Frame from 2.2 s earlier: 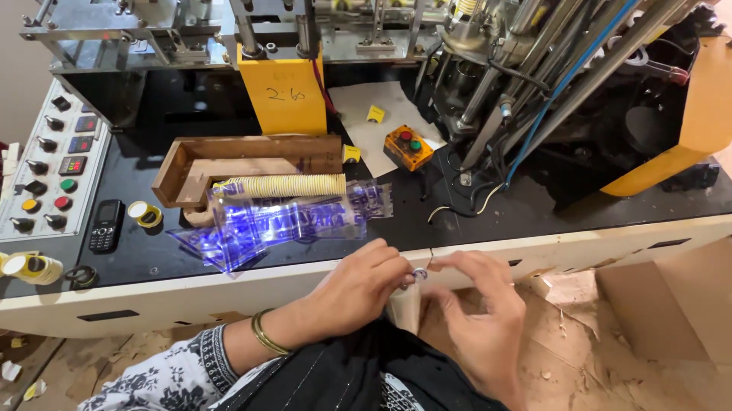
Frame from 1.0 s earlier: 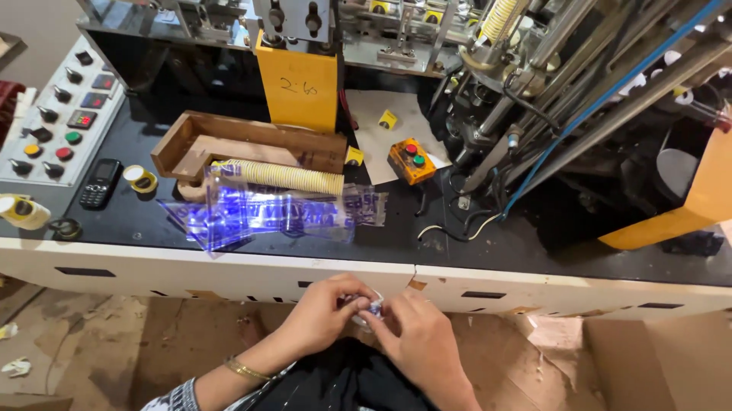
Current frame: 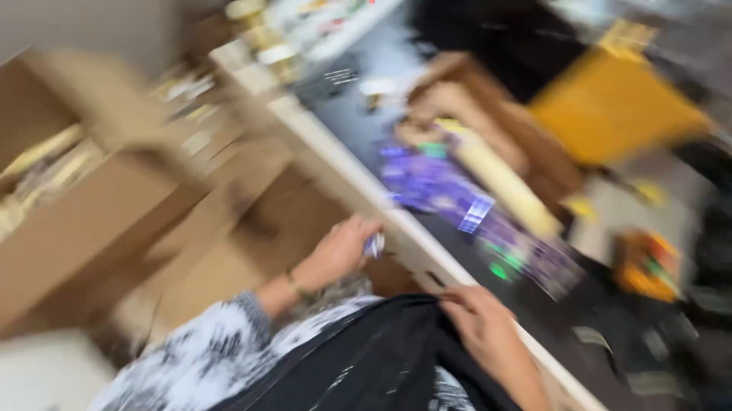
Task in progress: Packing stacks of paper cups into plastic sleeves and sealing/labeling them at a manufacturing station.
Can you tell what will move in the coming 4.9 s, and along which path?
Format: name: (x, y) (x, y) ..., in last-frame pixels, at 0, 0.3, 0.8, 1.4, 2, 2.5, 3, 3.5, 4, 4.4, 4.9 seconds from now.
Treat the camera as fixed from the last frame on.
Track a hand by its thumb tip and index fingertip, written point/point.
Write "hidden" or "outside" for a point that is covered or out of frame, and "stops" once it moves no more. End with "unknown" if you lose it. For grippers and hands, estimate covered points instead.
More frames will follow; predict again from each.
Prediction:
sleeved pack of paper cups: (373, 245) (120, 146) hidden hidden hidden hidden hidden hidden hidden hidden hidden
long stack of yellow paper cups: (498, 177) (498, 177) (498, 177) (498, 177) (496, 185) (480, 195) (480, 198) (480, 196) (499, 148) (497, 142) (501, 137)
single yellow paper cup: (580, 209) (580, 209) (580, 209) (592, 230) (558, 229) (536, 254) (540, 259) hidden hidden hidden hidden
left hand: (366, 252)/(375, 233) (116, 156)/(126, 157) (398, 184)/(411, 175) (533, 234)/(538, 232) (532, 231)/(557, 200) (446, 147)/(464, 137) (444, 165)/(464, 141) (444, 144)/(463, 138) (458, 108)/(489, 94) (465, 145)/(482, 133) (520, 189)/(545, 170)
right hand: (447, 305)/(446, 293) (440, 284)/(439, 269) (531, 282)/(552, 283) (580, 242)/(597, 224) (553, 241)/(575, 235) (549, 255)/(540, 263) (538, 258)/(538, 263) (515, 247)/(516, 246) (528, 210)/(545, 218) (533, 203)/(545, 195) (520, 196)/(545, 177)

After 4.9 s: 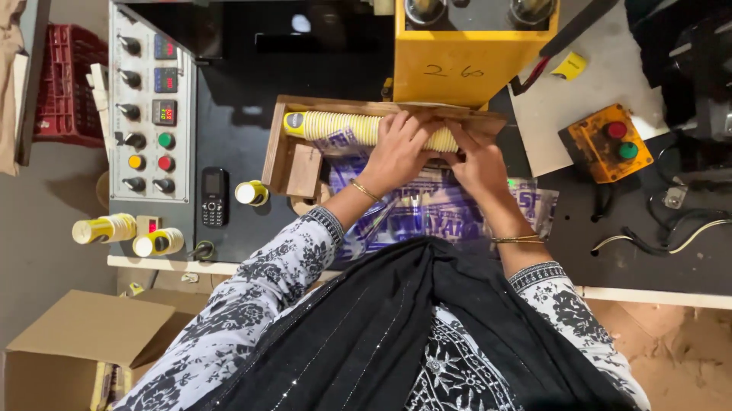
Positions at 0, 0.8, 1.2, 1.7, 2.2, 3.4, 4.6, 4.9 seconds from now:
short stack of yellow paper cups: hidden (476, 160) (473, 140) (440, 130) (484, 158) (455, 176) (446, 185) (446, 183)
left hand: (437, 152)/(440, 121) (335, 169)/(336, 158) (342, 160)/(339, 160) (424, 139)/(423, 116) (440, 146)/(442, 111) (417, 179)/(419, 149) (375, 204)/(375, 194) (357, 201)/(335, 156)
right hand: (444, 151)/(449, 118) (478, 176)/(490, 147) (477, 147)/(485, 126) (441, 139)/(455, 110) (493, 163)/(511, 138) (486, 180)/(489, 177) (421, 220)/(433, 181) (428, 183)/(424, 172)

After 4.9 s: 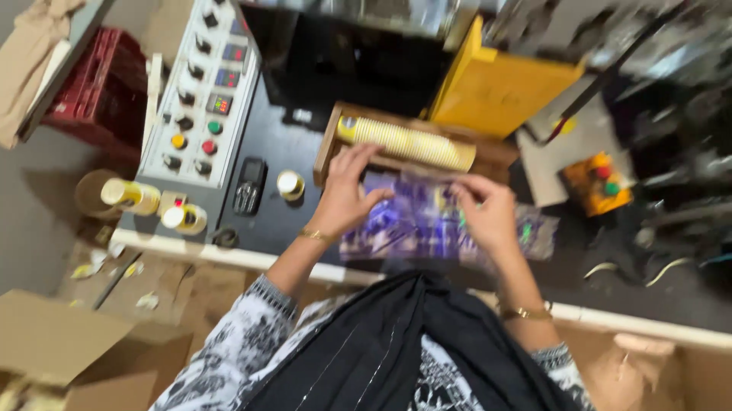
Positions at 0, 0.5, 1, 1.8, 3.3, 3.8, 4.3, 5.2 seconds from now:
clear plastic sleeve with purple print: (423, 205) (455, 203) (550, 196) outside outside outside outside outside
left hand: (393, 191)/(387, 150) (385, 219)/(385, 208) (382, 172)/(387, 169) (427, 198)/(427, 193) outside outside outside outside
right hand: (450, 188)/(448, 179) (558, 167)/(573, 174) outside outside unknown

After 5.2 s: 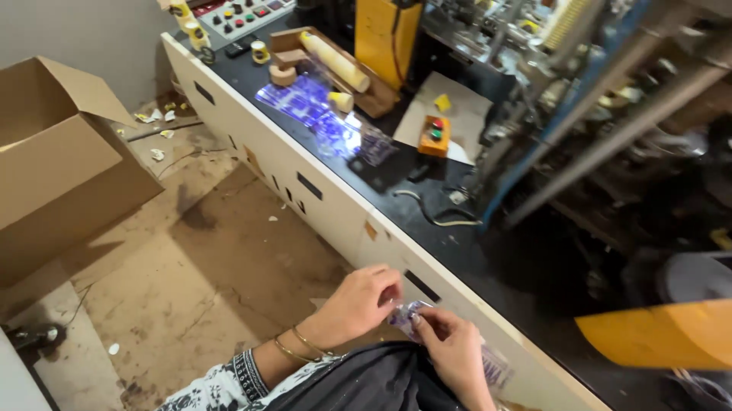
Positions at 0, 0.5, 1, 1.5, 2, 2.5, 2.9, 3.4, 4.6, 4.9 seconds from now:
long stack of yellow paper cups: (335, 62) (335, 62) (335, 62) (335, 62) (335, 62) (337, 65) (339, 75) (259, 49) (231, 58) (255, 95)
clear plastic sleeve with purple print: (440, 337) (303, 226) (303, 112) (300, 82) (298, 122) (360, 162) (329, 119) outside outside (232, 48)
left hand: (401, 306)/(386, 301) (287, 211)/(285, 206) (255, 128)/(262, 117) (260, 72)/(262, 66) (247, 115)/(250, 116) (292, 40)/(298, 35) (305, 39)/(313, 32) outside outside (106, 59)/(115, 57)
right hand: (417, 321)/(415, 314) (295, 225)/(301, 222) (271, 124)/(271, 114) (271, 74)/(270, 69) (309, 154)/(314, 151) (392, 151)/(399, 155) (358, 89)/(355, 101) outside outside (204, 139)/(212, 142)

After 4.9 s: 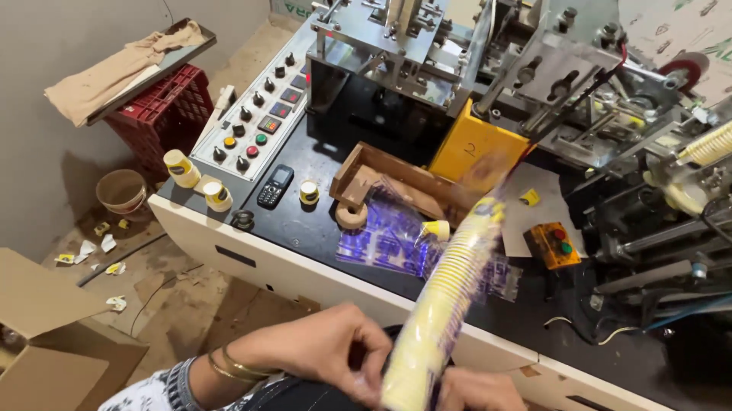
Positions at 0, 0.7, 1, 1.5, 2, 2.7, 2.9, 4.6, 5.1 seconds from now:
long stack of yellow paper cups: (444, 303) (433, 321) (393, 327) (433, 316) (418, 317) (412, 284) (343, 269) hidden hidden
clear plastic sleeve with purple print: (455, 285) (463, 330) (420, 335) (441, 311) (437, 314) (414, 282) (332, 275) hidden hidden
left hand: (367, 410)/(362, 392) (411, 311)/(434, 298) (392, 295)/(387, 292) (435, 319)/(437, 302) (440, 297)/(448, 288) (422, 269)/(421, 264) (322, 237)/(313, 232) outside outside
right hand: (442, 404)/outside (484, 319)/(480, 313) (460, 345)/(455, 337) (452, 299)/(460, 297) (439, 312)/(449, 319) (427, 284)/(436, 293) (375, 278)/(383, 287) unknown

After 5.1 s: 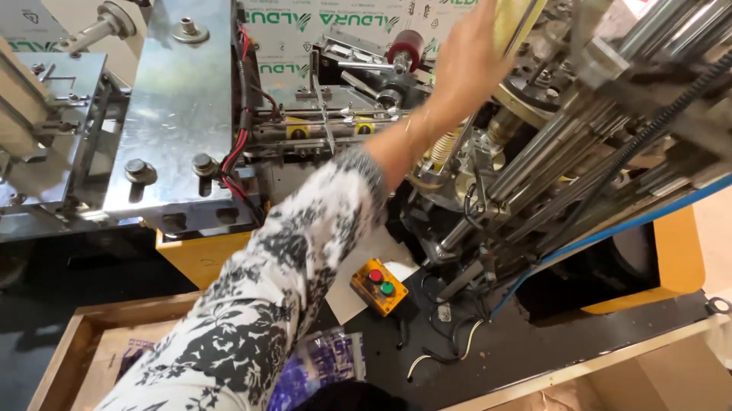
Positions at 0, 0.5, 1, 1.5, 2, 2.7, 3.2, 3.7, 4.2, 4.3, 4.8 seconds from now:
short stack of yellow paper cups: (246, 332) (246, 332) (246, 332) (246, 332) (246, 332) (256, 350) (245, 341) (247, 342) (258, 342) (266, 337) (271, 342)
long stack of yellow paper cups: (515, 21) (441, 229) (229, 304) (218, 296) (214, 288) (204, 308) stops
single yellow paper cup: hidden hidden hidden hidden hidden hidden (313, 332) (330, 299) hidden hidden hidden
left hand: (513, 45)/outside (367, 248)/(375, 204) (160, 309)/(170, 285) (243, 307)/(242, 288) (277, 300)/(274, 274) (245, 359)/(258, 331) (298, 350)/(296, 319) (289, 348)/(284, 324) (243, 360)/(241, 348) (255, 342)/(257, 323) (266, 343)/(271, 315)

